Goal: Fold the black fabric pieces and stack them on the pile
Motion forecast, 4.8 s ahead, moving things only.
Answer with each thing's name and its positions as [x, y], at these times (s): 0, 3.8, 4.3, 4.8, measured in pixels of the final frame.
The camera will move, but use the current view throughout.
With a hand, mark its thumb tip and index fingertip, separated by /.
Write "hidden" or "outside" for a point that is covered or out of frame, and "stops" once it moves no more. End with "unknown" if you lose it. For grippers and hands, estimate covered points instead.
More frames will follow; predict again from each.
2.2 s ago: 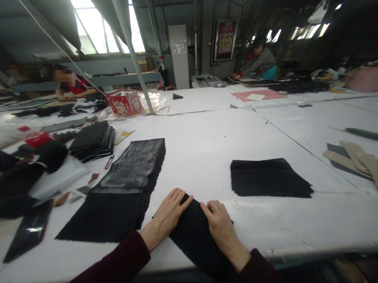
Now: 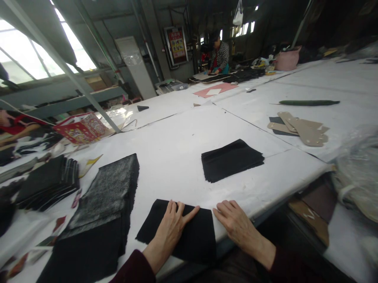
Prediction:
black fabric piece: [186, 230] [222, 163] stops
black fabric piece: [83, 255] hidden hidden [71, 265]

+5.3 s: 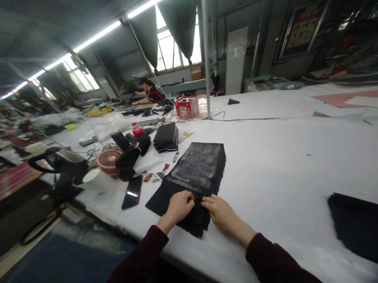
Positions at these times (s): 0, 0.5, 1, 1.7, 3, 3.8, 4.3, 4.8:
black fabric piece: [176, 206] [168, 210] [155, 218] [274, 265] [258, 252] [258, 252] [259, 252] [266, 265]
right hand: [210, 208]/[201, 208] [210, 205]/[201, 205] [230, 198]/[223, 201] [265, 216]/[261, 209] [260, 223]/[251, 212] [259, 222]/[252, 212] [259, 221]/[252, 212] [264, 222]/[256, 211]

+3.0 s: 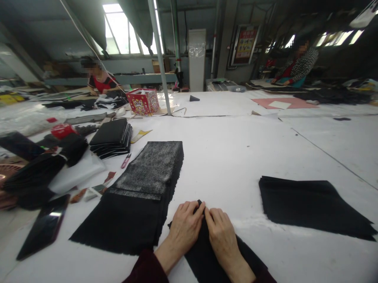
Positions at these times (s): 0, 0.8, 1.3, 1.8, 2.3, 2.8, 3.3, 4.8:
black fabric piece: [207, 253] [206, 252] [207, 253] [214, 269] [217, 267] [222, 269] [224, 273] [233, 278]
left hand: [200, 215]/[207, 204] [200, 215]/[206, 203] [198, 214]/[202, 200] [202, 215]/[207, 204] [199, 214]/[207, 203] [200, 221]/[213, 208] [206, 226]/[221, 216] [216, 236]/[242, 234]
right hand: [210, 219]/[203, 210] [209, 219]/[204, 210] [209, 218]/[204, 210] [214, 218]/[207, 209] [217, 219]/[210, 212] [227, 230]/[219, 221] [239, 242]/[228, 232] [270, 275]/[256, 254]

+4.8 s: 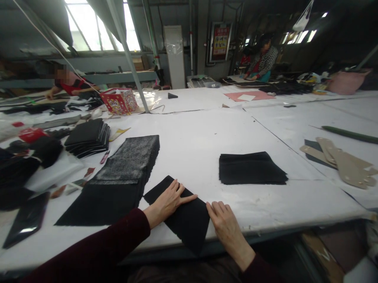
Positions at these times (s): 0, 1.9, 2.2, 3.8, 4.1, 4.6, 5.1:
black fabric piece: [182, 214] [220, 196] [243, 171] [248, 168] stops
black fabric piece: [102, 204] hidden hidden [103, 204] [101, 206] [68, 222] [1, 254]
left hand: [181, 199]/[198, 193] [208, 181]/[205, 183] [227, 161]/[227, 159] [122, 196]/[126, 199] [116, 195]/[121, 194] unknown
right hand: [215, 214]/[207, 204] [238, 188]/[236, 188] [261, 159]/[259, 157] [189, 174]/[188, 172] [134, 195]/[128, 199] [131, 191]/[128, 192] [134, 184]/[136, 186]

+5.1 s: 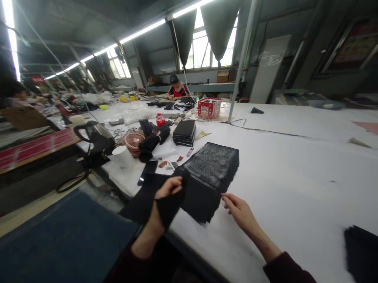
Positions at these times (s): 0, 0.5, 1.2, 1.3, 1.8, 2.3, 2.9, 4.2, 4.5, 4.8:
black fabric piece: [155, 200] [275, 267] [259, 253] [259, 251] [258, 248] stops
left hand: [182, 186]/[182, 189] [261, 233]/[267, 232] [258, 217]/[268, 212] [257, 217]/[267, 212] [254, 216]/[265, 212] [256, 216]/[263, 211] [255, 215]/[260, 207] [253, 217]/[267, 212] [252, 216]/[265, 211] [253, 215]/[264, 210]
right hand: [224, 197]/[220, 197] [275, 226]/[273, 230] [269, 225]/[264, 213] [269, 226]/[263, 213] [269, 226]/[261, 213] stops

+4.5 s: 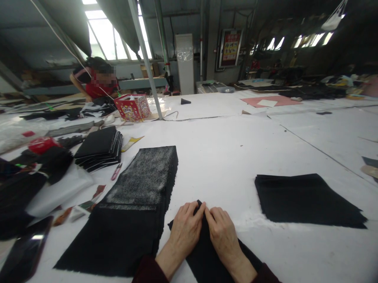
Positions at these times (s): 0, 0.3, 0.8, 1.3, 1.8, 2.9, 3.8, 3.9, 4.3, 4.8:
black fabric piece: [207, 254] [207, 253] [207, 252] [205, 257] [212, 262] [216, 263] [220, 270] [220, 272] [223, 272] [224, 269]
left hand: [198, 217]/[207, 204] [198, 216]/[205, 204] [198, 216]/[205, 204] [195, 211]/[205, 203] [198, 217]/[206, 208] [201, 223]/[215, 212] [209, 231]/[229, 227] [211, 234]/[230, 228] [218, 239]/[237, 235] [227, 250]/[245, 244]
right hand: [210, 217]/[204, 208] [210, 218]/[204, 209] [209, 217]/[204, 210] [210, 217]/[204, 211] [210, 216]/[204, 208] [225, 229]/[217, 223] [245, 249]/[234, 242] [248, 252]/[237, 246] [253, 258]/[244, 250] [263, 269]/[250, 256]

